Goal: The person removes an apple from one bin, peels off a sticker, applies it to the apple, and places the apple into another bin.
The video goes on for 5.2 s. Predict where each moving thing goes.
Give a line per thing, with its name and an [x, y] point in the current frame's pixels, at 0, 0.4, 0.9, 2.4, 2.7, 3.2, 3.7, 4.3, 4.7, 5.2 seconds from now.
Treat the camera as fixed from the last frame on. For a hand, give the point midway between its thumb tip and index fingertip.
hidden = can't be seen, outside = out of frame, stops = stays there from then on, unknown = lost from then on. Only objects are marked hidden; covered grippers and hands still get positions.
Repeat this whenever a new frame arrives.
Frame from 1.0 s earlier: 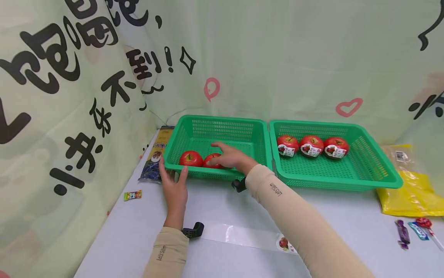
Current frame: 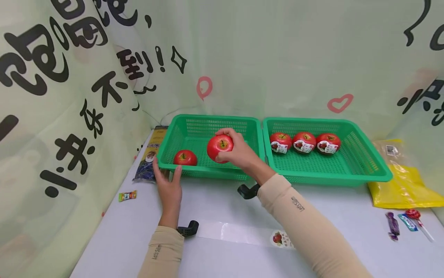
red apple: [220, 148] [251, 187] [264, 197] [257, 197] stops
fruit label sticker: [283, 239] [283, 239] [283, 239] [283, 239] [283, 239] [283, 239] [276, 242] [284, 232] [291, 216] [280, 218]
left hand: [175, 160] [174, 159] [175, 161] [239, 231] [236, 230] [235, 231] [236, 230] [233, 230] [232, 230] [244, 216]
right hand: [223, 147] [252, 183] [264, 192] [268, 190] [284, 206] [270, 235] [274, 234] [283, 221] [291, 206] [278, 209]

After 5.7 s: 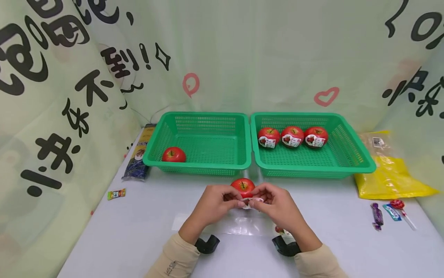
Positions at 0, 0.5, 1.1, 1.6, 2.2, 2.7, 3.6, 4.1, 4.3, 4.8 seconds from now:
red apple: [243, 191] [243, 191] [243, 191] [243, 191] [243, 193] [241, 200] stops
fruit label sticker: [251, 203] [247, 201] [245, 200] [244, 199] [244, 201] [243, 208] stops
left hand: [249, 203] [246, 200] [242, 199] [242, 198] [244, 190] [243, 196] [245, 195] [244, 200] stops

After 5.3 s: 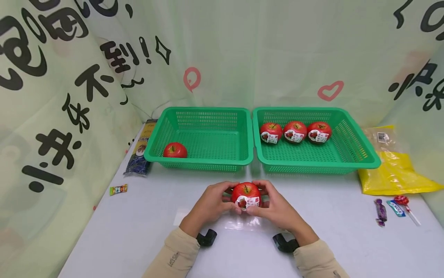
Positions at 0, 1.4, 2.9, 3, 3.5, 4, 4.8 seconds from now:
red apple: [246, 197] [288, 139] [276, 155] stops
fruit label sticker: [248, 202] [289, 142] [279, 158] stops
left hand: [247, 195] [272, 151] [275, 153] [274, 153] [268, 161] [187, 166] [161, 154]
right hand: [255, 194] [288, 132] [280, 137] [284, 131] [279, 145] [270, 189] [250, 194]

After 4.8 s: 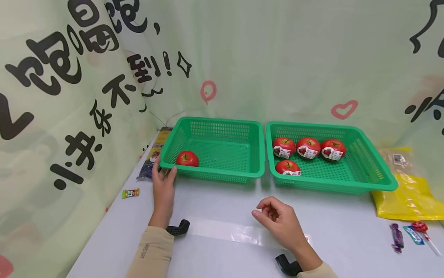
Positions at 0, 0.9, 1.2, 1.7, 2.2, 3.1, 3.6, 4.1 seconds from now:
red apple: [187, 161] [187, 161] [185, 160] [186, 158] [197, 149] [260, 201] [257, 203] [254, 200]
right hand: [260, 208] [190, 150] [189, 154] [189, 156] [200, 146] [260, 196] stops

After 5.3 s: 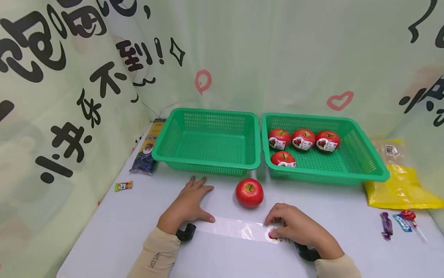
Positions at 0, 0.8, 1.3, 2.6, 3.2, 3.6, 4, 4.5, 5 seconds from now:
fruit label sticker: [279, 236] [280, 232] [283, 227] [278, 217] [260, 206] [259, 203] [258, 202] [256, 201] [258, 205]
left hand: [220, 202] [220, 201] [220, 201] [256, 212] [250, 206] [248, 205] [248, 203] [249, 190] [250, 197]
right hand: [272, 227] [274, 231] [280, 219] [262, 207] [260, 207] [263, 202] [263, 201] [262, 193] [258, 198]

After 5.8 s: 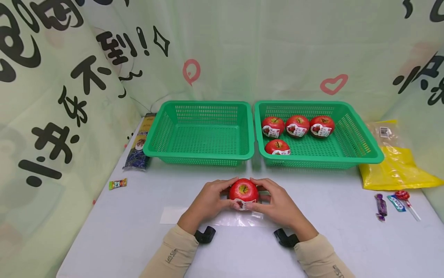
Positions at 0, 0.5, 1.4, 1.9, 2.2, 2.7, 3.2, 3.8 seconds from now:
red apple: [243, 194] [243, 195] [244, 196] [244, 197] [244, 197] [246, 199] [264, 194] [291, 183]
fruit label sticker: [245, 204] [244, 206] [246, 207] [245, 206] [245, 207] [246, 208] [265, 205] [292, 192]
left hand: [245, 191] [247, 189] [246, 194] [247, 195] [247, 196] [247, 196] [258, 183] [274, 144]
right hand: [252, 191] [252, 194] [252, 195] [252, 197] [253, 199] [251, 196] [264, 190] [291, 177]

